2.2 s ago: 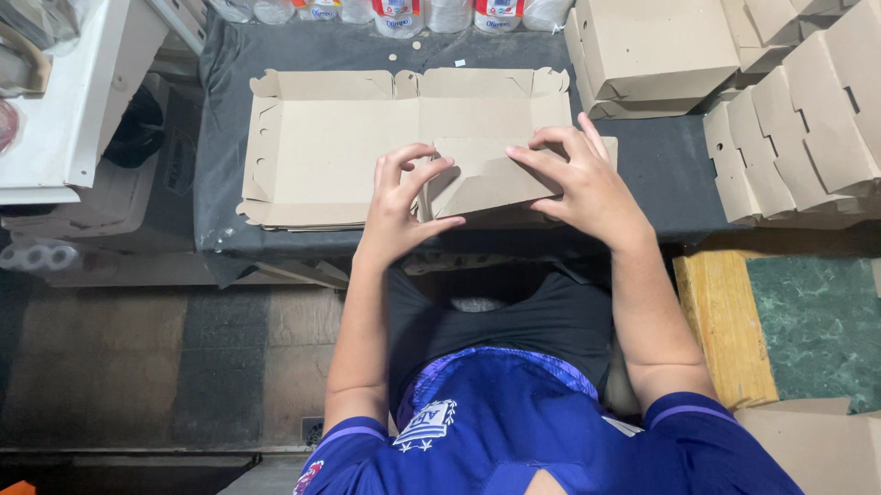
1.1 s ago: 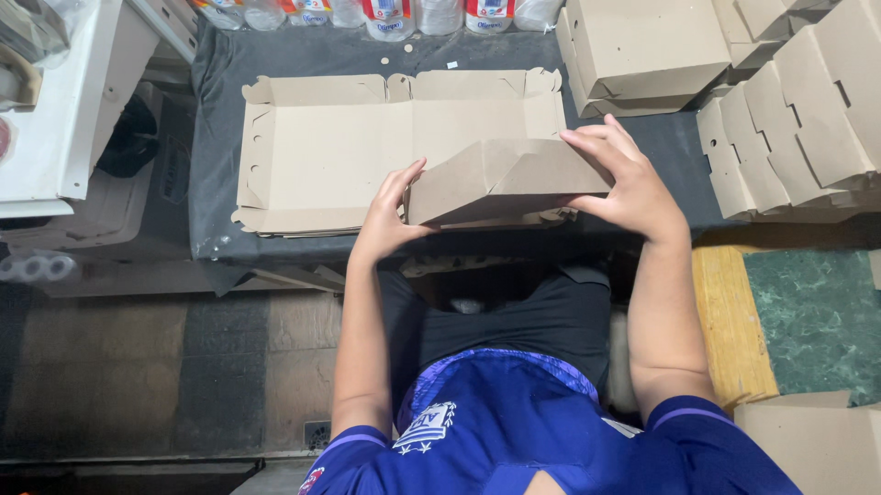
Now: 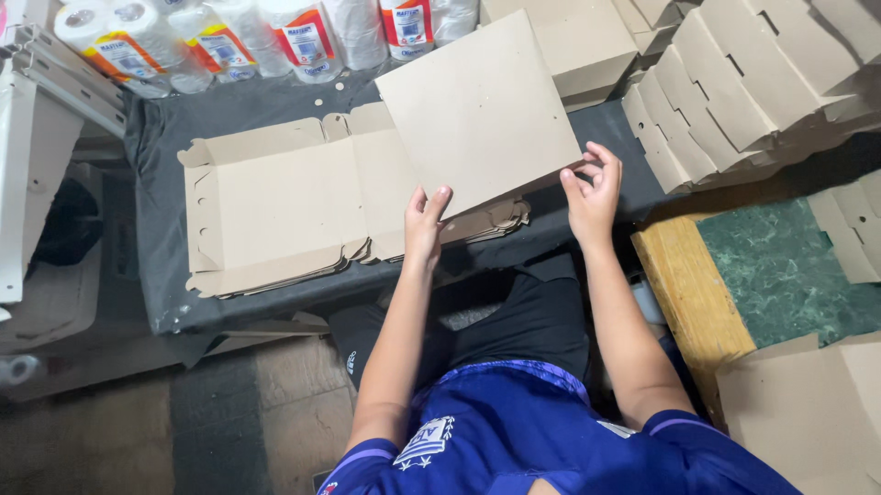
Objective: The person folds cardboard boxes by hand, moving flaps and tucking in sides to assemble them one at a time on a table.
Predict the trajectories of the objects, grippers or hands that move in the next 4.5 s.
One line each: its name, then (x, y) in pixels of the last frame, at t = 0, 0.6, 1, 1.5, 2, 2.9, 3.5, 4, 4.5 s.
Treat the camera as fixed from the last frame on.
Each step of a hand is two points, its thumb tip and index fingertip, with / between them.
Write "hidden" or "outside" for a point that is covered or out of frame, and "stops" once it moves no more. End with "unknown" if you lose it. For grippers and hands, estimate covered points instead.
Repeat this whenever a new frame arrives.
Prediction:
folded brown cardboard box: (479, 117) (539, 28) (559, 13) (574, 2) (567, 28) stops
brown cardboard box with round holes: (351, 195) (351, 195) (351, 195) (351, 195) (351, 195) (353, 189) (352, 208) (351, 224) (355, 230)
left hand: (446, 188)/(423, 180) (496, 84)/(462, 88) (522, 41)/(492, 51) (534, 24)/(507, 36) (498, 121)/(491, 114) (456, 221)/(455, 220) (446, 223)/(448, 223) (461, 233)/(460, 237) (464, 250)/(462, 252)
right hand: (561, 172)/(584, 145) (575, 173)/(574, 170) (566, 174)/(569, 179) (572, 175)/(571, 180) (563, 175)/(568, 179) (555, 189)/(559, 194) (536, 209)/(518, 179) (485, 216)/(514, 180) (505, 203)/(515, 178)

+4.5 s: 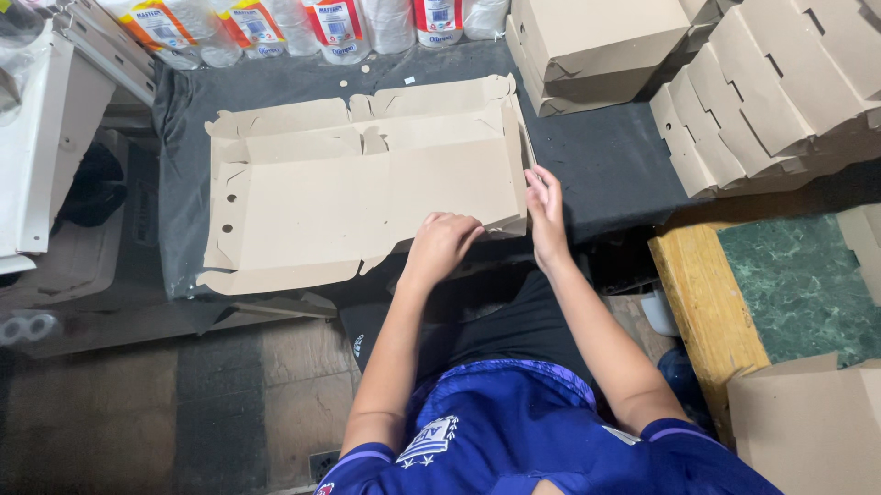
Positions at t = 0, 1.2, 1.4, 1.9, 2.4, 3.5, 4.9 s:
brown cardboard box with round holes: (374, 209) (375, 218) (377, 219) (373, 213) (384, 204) (393, 192) (397, 185)
left hand: (481, 231)/(479, 233) (474, 269)/(473, 268) (476, 272)/(475, 272) (474, 249)/(475, 247) (488, 214)/(492, 208) (357, 270)/(362, 264) (409, 228)/(411, 227)
right hand: (525, 187)/(537, 164) (516, 144)/(513, 144) (513, 150)/(513, 147) (533, 136)/(520, 136) (465, 253)/(459, 243) (444, 229)/(445, 210) (417, 222)/(428, 210)

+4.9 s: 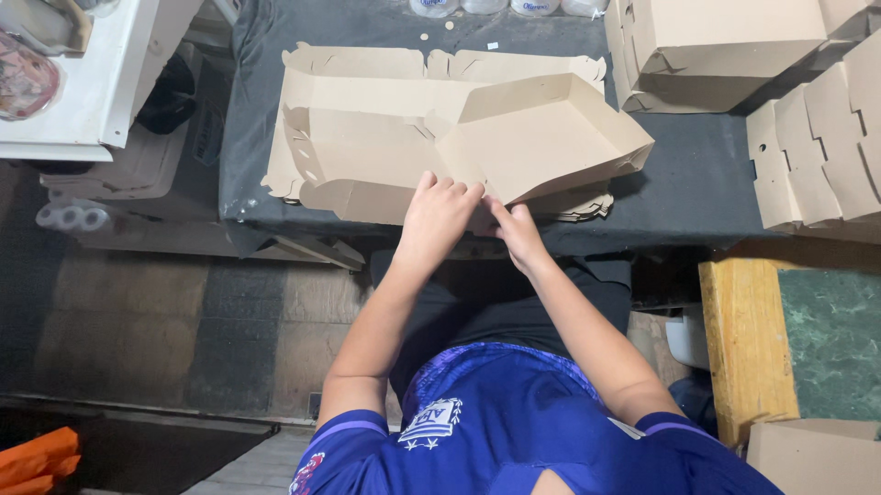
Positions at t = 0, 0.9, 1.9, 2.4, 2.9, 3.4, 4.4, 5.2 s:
brown cardboard box with round holes: (461, 154) (480, 146) (504, 136) (511, 137) (514, 137) (497, 138) (520, 203) (525, 204)
left hand: (471, 200)/(472, 199) (449, 185)/(427, 155) (493, 204)/(505, 187) (502, 211)/(498, 195) (503, 217)/(496, 207) (507, 222)/(455, 183) (437, 226)/(437, 201) (457, 225)/(460, 204)
right hand: (477, 195)/(488, 185) (497, 205)/(487, 212) (517, 208)/(522, 181) (521, 201)/(519, 188) (515, 206)/(516, 193) (499, 201)/(492, 188) (590, 70)/(582, 39) (562, 99)/(571, 76)

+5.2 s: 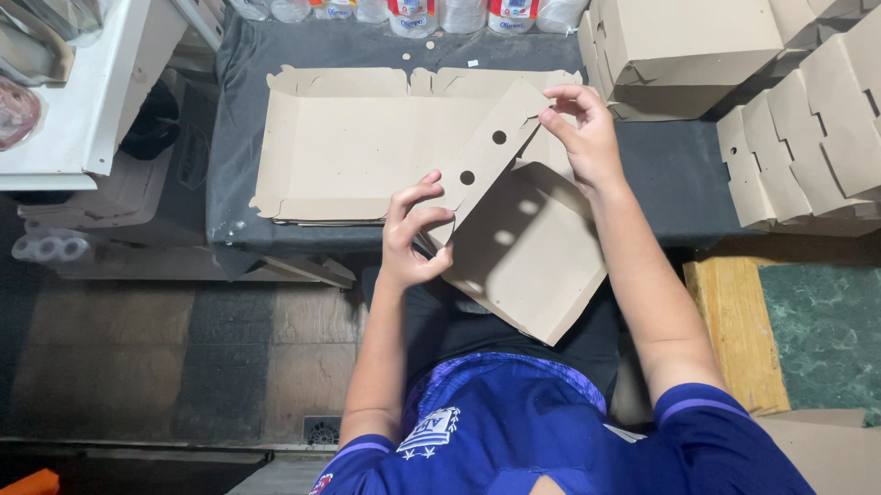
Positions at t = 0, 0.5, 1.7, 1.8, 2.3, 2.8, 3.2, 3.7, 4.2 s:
brown cardboard box with round holes: (512, 213) (513, 217) (469, 198) (467, 198) (460, 202) stops
left hand: (447, 237)/(449, 217) (470, 240)/(466, 218) (398, 199)/(361, 175) (396, 199)/(359, 175) (368, 185)/(344, 174) (349, 179)/(341, 179) (352, 173)/(346, 175) (357, 175)/(353, 179) (359, 172)/(353, 171)
right hand: (542, 112)/(549, 90) (538, 116)/(550, 101) (503, 159)/(510, 139) (495, 153)/(506, 141) (498, 152)/(502, 138) (500, 151)/(490, 135) (494, 149)/(482, 138) (515, 155)/(499, 130) (506, 160)/(498, 136)

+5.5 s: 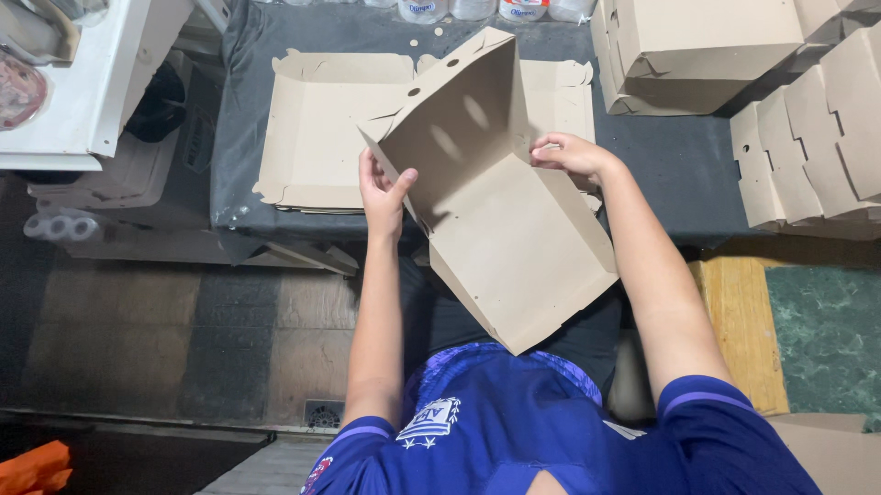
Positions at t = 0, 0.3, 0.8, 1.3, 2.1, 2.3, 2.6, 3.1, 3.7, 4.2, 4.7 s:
brown cardboard box with round holes: (479, 193) (480, 189) (474, 165) (487, 138) (528, 143) (520, 147) (523, 146) (523, 139) (505, 131) (593, 121) (631, 86)
left hand: (419, 173)/(385, 139) (395, 158)/(360, 139) (366, 153)/(337, 151) (412, 162)/(368, 143) (519, 226)/(511, 176) (532, 231)/(528, 191) (556, 260)/(557, 201) (562, 242)/(547, 207) (425, 189)/(406, 180) (537, 209)/(500, 161) (591, 179)/(546, 129)
right hand: (533, 153)/(532, 148) (560, 166)/(554, 172) (613, 138)/(597, 157) (656, 102)/(609, 103) (600, 129)/(597, 108) (602, 133)/(597, 110) (596, 139)/(604, 114) (621, 168)/(602, 132) (538, 273)/(511, 237) (632, 212)/(631, 185) (648, 187)/(665, 169)

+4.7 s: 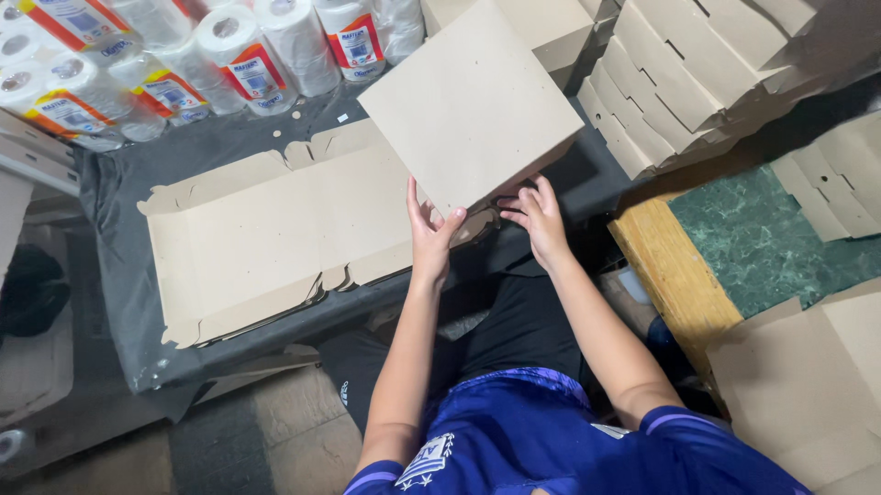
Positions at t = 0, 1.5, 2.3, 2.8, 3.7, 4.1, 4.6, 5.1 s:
brown cardboard box with round holes: (471, 110) outside (515, 35) stops
flat brown cardboard box blank: (314, 220) (314, 220) (314, 220) (326, 217) (309, 232) (304, 237) stops
left hand: (464, 210)/(410, 178) (498, 43)/(442, 21) (470, 228)/(467, 199) (445, 250)/(446, 238) (423, 263)/(426, 258) (432, 256)/(434, 253) (445, 262)/(441, 252) (454, 272)/(443, 245)
right hand: (522, 190)/(532, 168) (501, 187)/(503, 185) (498, 195)/(501, 194) (494, 198)/(497, 188) (442, 238)/(432, 218) (447, 231)/(448, 224) (447, 229)/(454, 229) (445, 236)/(451, 236)

